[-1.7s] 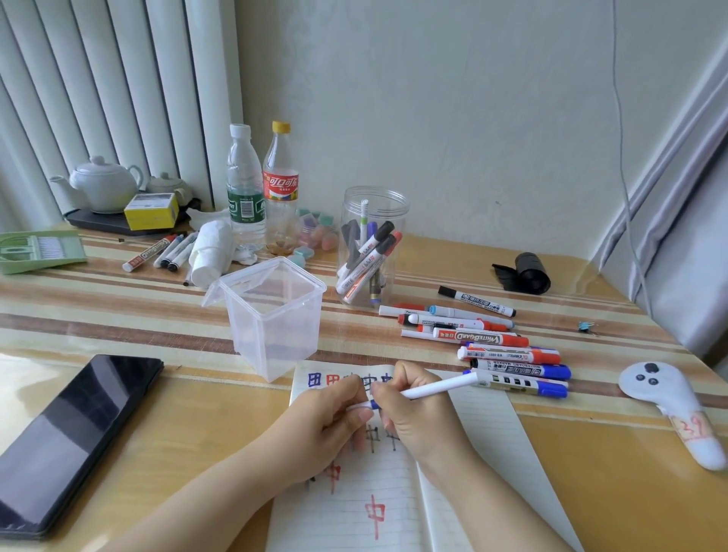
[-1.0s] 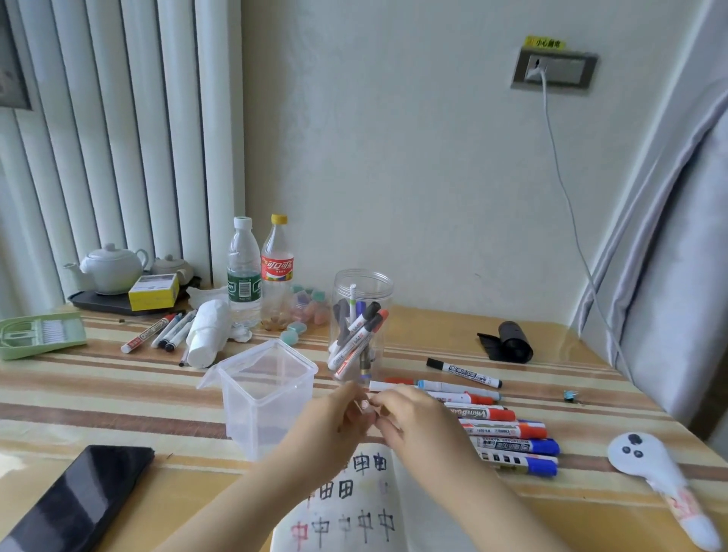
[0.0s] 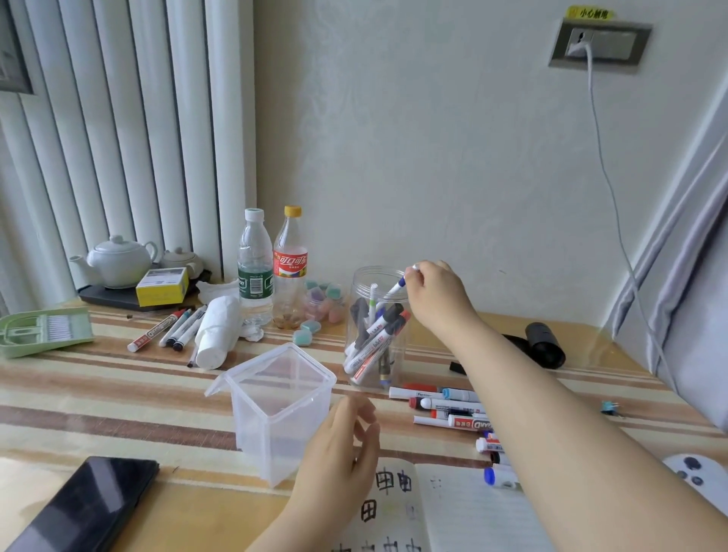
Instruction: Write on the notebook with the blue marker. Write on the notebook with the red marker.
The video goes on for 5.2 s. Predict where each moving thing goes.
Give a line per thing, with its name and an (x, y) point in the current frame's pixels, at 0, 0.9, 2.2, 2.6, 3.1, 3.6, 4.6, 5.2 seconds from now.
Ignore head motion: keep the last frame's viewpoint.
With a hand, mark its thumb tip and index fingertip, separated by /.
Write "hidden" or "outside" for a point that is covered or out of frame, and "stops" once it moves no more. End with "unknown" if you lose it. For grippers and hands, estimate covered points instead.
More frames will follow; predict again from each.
thin white marker with blue band: (392, 290) (385, 304) stops
red whiteboard marker: (470, 423) (497, 435) outside outside (422, 496) (376, 537) (382, 537) (382, 541)
red marker cap: (537, 432) (535, 427) (371, 548) (347, 534) (291, 551) (275, 543) stops
left hand: (373, 426)/(379, 426) (407, 464)/(414, 454) (384, 532)/(368, 545) (360, 525)/(335, 538) outside/(297, 540) (281, 548)/(294, 539) (280, 544)/(288, 543) (278, 544)/(284, 542)
right hand: (415, 266)/(406, 281) (464, 425)/(462, 401) outside/(374, 521) (400, 538)/(390, 463) (383, 498)/(370, 481) (325, 514)/(336, 532) (339, 517)/(355, 548) (335, 515)/(354, 547)

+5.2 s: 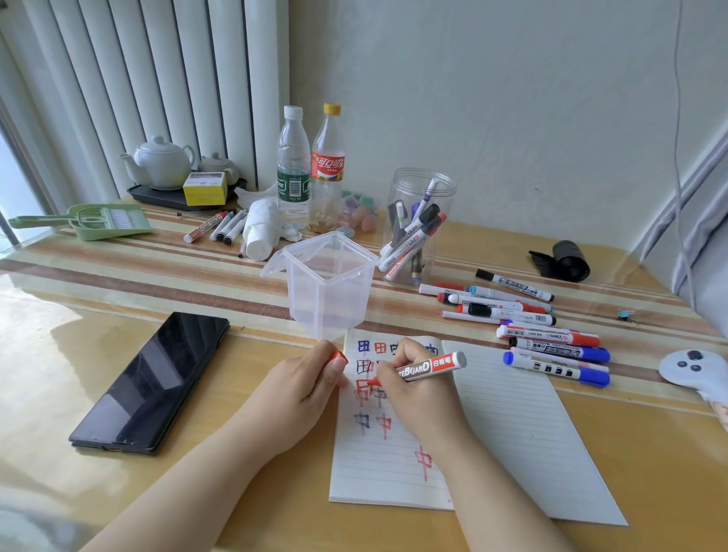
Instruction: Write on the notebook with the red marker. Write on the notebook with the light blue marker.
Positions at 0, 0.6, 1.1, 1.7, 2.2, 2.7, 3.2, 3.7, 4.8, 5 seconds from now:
red whiteboard marker: (422, 369) (435, 365) (415, 369) (447, 353) (415, 306) (500, 135) (428, 202) (413, 224) stops
red marker cap: (338, 359) (339, 365) (345, 379) (393, 358) (382, 304) (529, 119) (436, 190) (410, 208) stops
white marker with light blue end: (508, 298) (508, 298) (508, 298) (508, 298) (508, 298) (508, 298) (508, 298) (508, 298) (478, 329) (465, 359)
left hand: (341, 362)/(340, 372) (351, 372)/(346, 367) (370, 386)/(370, 372) (417, 361)/(422, 342) (406, 299)/(384, 315) (416, 215)/(414, 202) (420, 245)/(422, 226) (458, 286)/(458, 271) (458, 318)/(450, 313) (433, 337)/(428, 341)
right hand: (379, 360)/(395, 379) (387, 357)/(406, 377) (369, 355)/(384, 378) (427, 332)/(377, 345) (416, 318)/(422, 301) (509, 126)/(528, 113) (449, 166)/(440, 177) (499, 276)/(486, 271) (443, 330)/(435, 305) (447, 349)/(434, 315)

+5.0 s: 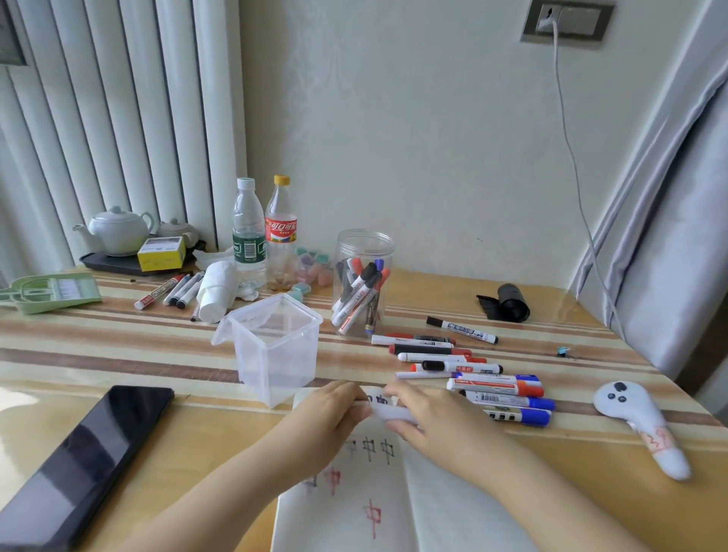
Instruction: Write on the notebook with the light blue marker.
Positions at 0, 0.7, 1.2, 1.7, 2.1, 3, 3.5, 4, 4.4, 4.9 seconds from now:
white marker with light blue end: (398, 413) (393, 429) (401, 429) (405, 424) (418, 443) (390, 421) (398, 422) (379, 427) (389, 426) (380, 405)
left hand: (370, 393)/(369, 396) (360, 426)/(345, 451) (344, 420)/(324, 441) (320, 422)/(326, 427) (313, 427)/(322, 440) (302, 415)/(311, 429) (311, 422)/(310, 429) (333, 459)/(333, 437) (342, 456)/(334, 452) (334, 451)/(347, 426)
right hand: (384, 404)/(373, 371) (351, 438)/(373, 444) (370, 424)/(370, 364) (376, 444)/(358, 420) (357, 435)/(348, 446) (339, 426)/(358, 443) (340, 420)/(357, 440) (326, 419)/(343, 445) (356, 409)/(309, 417) (316, 417)/(308, 419)

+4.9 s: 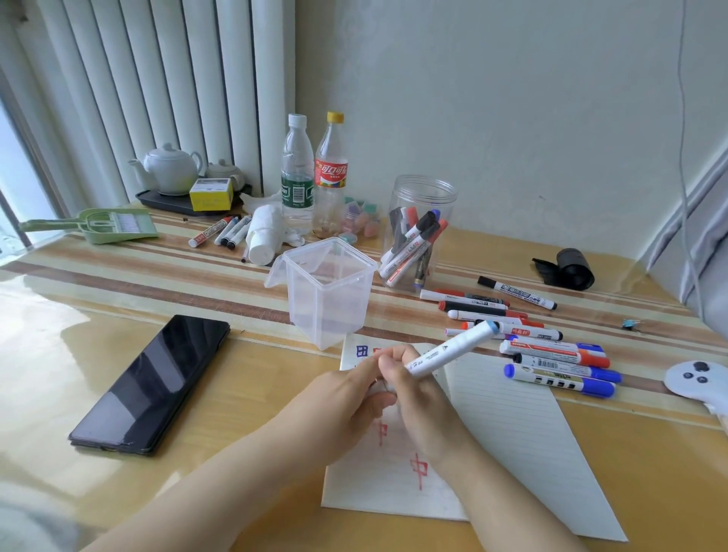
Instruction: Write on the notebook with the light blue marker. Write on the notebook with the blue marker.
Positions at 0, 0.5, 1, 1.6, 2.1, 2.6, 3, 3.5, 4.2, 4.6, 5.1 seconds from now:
white marker with light blue end: (438, 356) (169, 343) hidden outside hidden hidden hidden hidden hidden hidden hidden
thick blue whiteboard marker: (559, 380) (559, 380) (559, 380) (559, 380) (559, 380) (559, 380) (559, 380) (548, 378) (454, 342) (457, 362) (477, 355)
blue marker cap: (598, 388) (598, 388) (598, 388) (598, 388) (598, 388) (598, 388) (598, 388) (516, 372) (408, 351) (410, 364) (400, 352)
lined notebook: (457, 429) (457, 429) (457, 429) (457, 429) (457, 429) (471, 436) (467, 434) (458, 423) stops
left hand: (395, 395)/(405, 373) (55, 409)/(75, 375) unknown
right hand: (378, 360)/(364, 363) (153, 387)/(155, 390) outside outside (347, 404)/(330, 394) (545, 402)/(519, 357) (425, 399)/(409, 364) (541, 368)/(530, 348) (465, 342)/(498, 306) (427, 364)/(428, 365) (449, 351)/(452, 294)

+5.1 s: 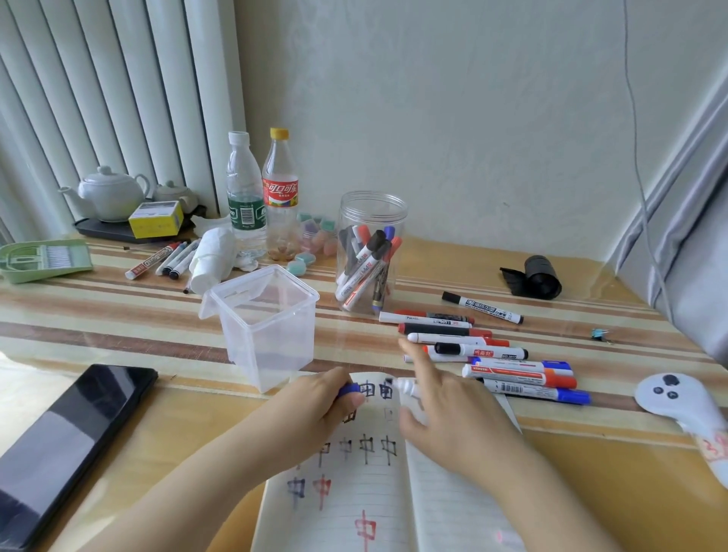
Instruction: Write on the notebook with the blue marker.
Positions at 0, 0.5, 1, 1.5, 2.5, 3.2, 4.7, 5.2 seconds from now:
thick blue whiteboard marker: (427, 393) (448, 353) (418, 389) (396, 406) (375, 424) (386, 420) (427, 362) (423, 367)
blue marker cap: (348, 389) (385, 452) (396, 503) (390, 524) (370, 519) (370, 518) (362, 376) (376, 383)
left hand: (365, 386)/(345, 404) (399, 464)/(384, 453) (399, 506)/(379, 489) (386, 536)/(364, 518) (375, 535)/(361, 521) (372, 539)/(362, 517) (379, 372)/(377, 367) (379, 393)/(373, 387)
right hand: (398, 388)/(397, 323) (435, 367)/(410, 340) (381, 371)/(394, 397) (347, 402)/(369, 415) (331, 414)/(352, 433) (345, 414)/(364, 432) (399, 352)/(419, 372) (388, 365)/(412, 377)

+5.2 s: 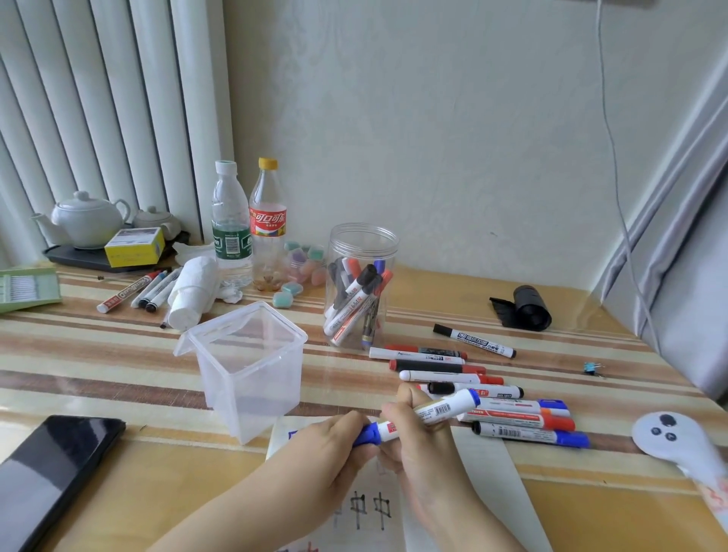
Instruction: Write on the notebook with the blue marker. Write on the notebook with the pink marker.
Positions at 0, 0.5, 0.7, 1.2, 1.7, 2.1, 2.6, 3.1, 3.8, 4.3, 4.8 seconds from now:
thick blue whiteboard marker: (419, 417) (386, 380) (384, 363) (425, 225) (361, 263) (361, 290) stops
blue marker cap: (367, 434) (345, 395) (348, 369) (456, 211) (377, 238) (369, 270) stops
thin white marker with pink band: outside outside outside outside outside outside outside (526, 496) outside outside (387, 519)
left hand: (373, 452)/(364, 439) (365, 391)/(351, 395) (368, 359)/(355, 360) (370, 343)/(365, 322) (376, 339)/(376, 320) (401, 379)/(401, 363) (484, 491)/(484, 471) (435, 441)/(433, 439) (346, 485)/(325, 532) (303, 483)/(294, 496) outside
right hand: (381, 416)/(408, 429) (381, 379)/(383, 406) (368, 382)/(364, 349) (427, 226)/(460, 205) (385, 230)/(374, 223) (456, 274)/(440, 262) outside (489, 422)/(492, 423) (329, 505)/(319, 482) (375, 468)/(349, 440) (358, 449)/(350, 488)

